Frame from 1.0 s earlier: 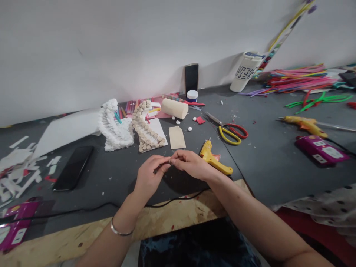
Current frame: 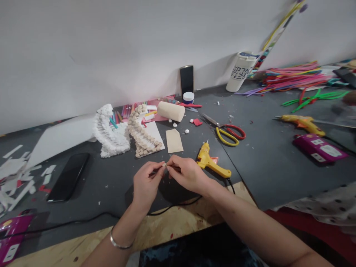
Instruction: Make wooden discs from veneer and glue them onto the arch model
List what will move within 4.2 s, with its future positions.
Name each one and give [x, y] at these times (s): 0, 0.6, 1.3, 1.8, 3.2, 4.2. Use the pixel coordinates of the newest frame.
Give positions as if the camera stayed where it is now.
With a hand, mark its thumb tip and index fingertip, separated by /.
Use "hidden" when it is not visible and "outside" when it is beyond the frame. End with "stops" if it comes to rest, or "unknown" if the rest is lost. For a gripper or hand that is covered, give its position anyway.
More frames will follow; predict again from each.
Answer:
left hand: [164, 167]/[165, 167] [163, 168]/[164, 167] [164, 167]/[163, 165] [167, 173]/[160, 174] [166, 171]/[162, 172] [163, 168]/[162, 165]

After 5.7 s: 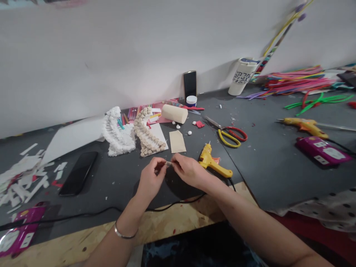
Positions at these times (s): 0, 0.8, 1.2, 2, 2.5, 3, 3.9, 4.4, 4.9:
left hand: [167, 165]/[166, 164] [168, 164]/[166, 164] [167, 164]/[165, 165] [168, 164]/[168, 163] [168, 164]/[166, 166] [170, 166]/[170, 162] [167, 171]/[164, 174] [171, 168]/[170, 163] [166, 165]/[167, 165]
right hand: [174, 164]/[172, 165] [171, 165]/[170, 166] [170, 166]/[169, 168] [171, 165]/[169, 167] [170, 166]/[170, 169] [170, 165]/[170, 169] [171, 172]/[172, 173] [170, 164]/[172, 169] [171, 164]/[170, 167]

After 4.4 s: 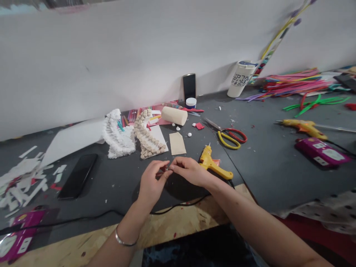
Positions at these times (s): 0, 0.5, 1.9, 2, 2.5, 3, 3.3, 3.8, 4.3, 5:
left hand: [171, 171]/[170, 165] [167, 167]/[168, 167] [173, 171]/[165, 174] [173, 173]/[164, 177] [172, 170]/[170, 167] [167, 166]/[170, 164] [170, 168]/[168, 169] [174, 171]/[171, 165] [171, 169]/[170, 168] [170, 169]/[163, 171]
right hand: [171, 167]/[173, 172] [172, 166]/[171, 169] [174, 171]/[169, 173] [174, 172]/[169, 174] [172, 166]/[171, 169] [173, 165]/[172, 168] [174, 168]/[171, 170] [173, 169]/[171, 172] [173, 168]/[171, 170] [183, 161]/[174, 156]

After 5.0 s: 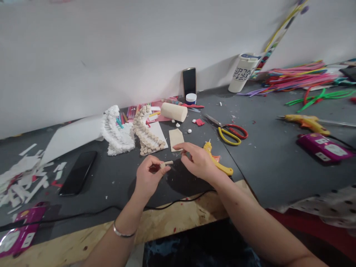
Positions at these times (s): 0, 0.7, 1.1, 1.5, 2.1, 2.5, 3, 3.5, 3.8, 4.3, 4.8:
small rolled beige veneer strip: [166, 164] [168, 170] [169, 165] [168, 163] [168, 161] [171, 156] [211, 151] [206, 153] [204, 139] [199, 140] [189, 135]
left hand: [169, 166]/[162, 167] [176, 172]/[165, 172] [171, 167]/[171, 162] [169, 165]/[170, 162] [170, 163]/[169, 162] [175, 159]/[170, 158] [215, 153]/[208, 154] [209, 155]/[205, 153] [205, 141]/[203, 140] [199, 142]/[200, 142] [190, 133]/[187, 141]
right hand: [182, 158]/[173, 153] [171, 170]/[169, 173] [172, 165]/[171, 169] [173, 163]/[170, 165] [173, 162]/[171, 163] [198, 160]/[196, 164] [261, 150]/[252, 147] [234, 133]/[229, 132] [229, 126]/[227, 125] [205, 133]/[205, 139] [231, 134]/[226, 127]

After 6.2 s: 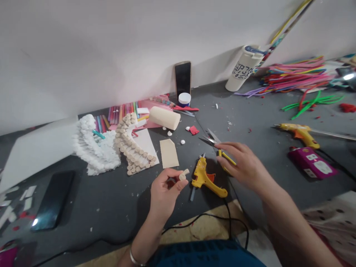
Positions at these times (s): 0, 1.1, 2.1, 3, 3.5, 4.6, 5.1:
small rolled beige veneer strip: [183, 175] [178, 185] [178, 181] [173, 178] [173, 175] stops
yellow hot glue gun: [202, 177] [202, 177] [202, 177] [208, 172] [216, 175] [204, 203] [203, 205]
left hand: [185, 179]/[182, 177] [183, 188]/[176, 187] [184, 182]/[182, 177] [174, 178]/[175, 177] [174, 176]/[176, 175] stops
right hand: [219, 158]/[214, 150] [184, 183]/[181, 188] [185, 180]/[181, 183] [212, 184]/[212, 167] [216, 188]/[214, 179] [188, 204]/[205, 209] [188, 206]/[206, 210]

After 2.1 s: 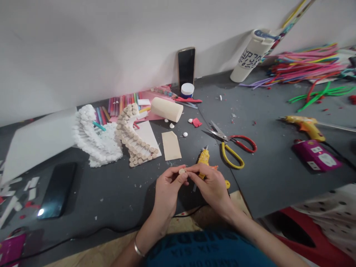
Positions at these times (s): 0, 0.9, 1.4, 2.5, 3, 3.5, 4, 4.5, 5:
small rolled beige veneer strip: [182, 172] [176, 169] [177, 166] [178, 166] [177, 165] [174, 162] [155, 157] [180, 167] [183, 171]
yellow hot glue gun: [203, 162] [211, 164] [220, 167] [208, 193] [207, 194] [231, 189] [200, 170] [197, 168] [197, 168]
left hand: [188, 173]/[185, 168] [177, 169]/[178, 168] [178, 167]/[179, 166] [179, 167]/[180, 166] [178, 166]/[178, 166] [175, 162]/[175, 165] [157, 159]/[157, 158] [180, 168]/[183, 168] [184, 170]/[186, 170]
right hand: [189, 171]/[184, 174] [215, 176]/[215, 159] [219, 179]/[217, 170] [192, 194]/[208, 199] [192, 195]/[209, 200] [208, 189]/[217, 181] [211, 177]/[205, 172] [207, 174]/[192, 168] [206, 175]/[189, 174]

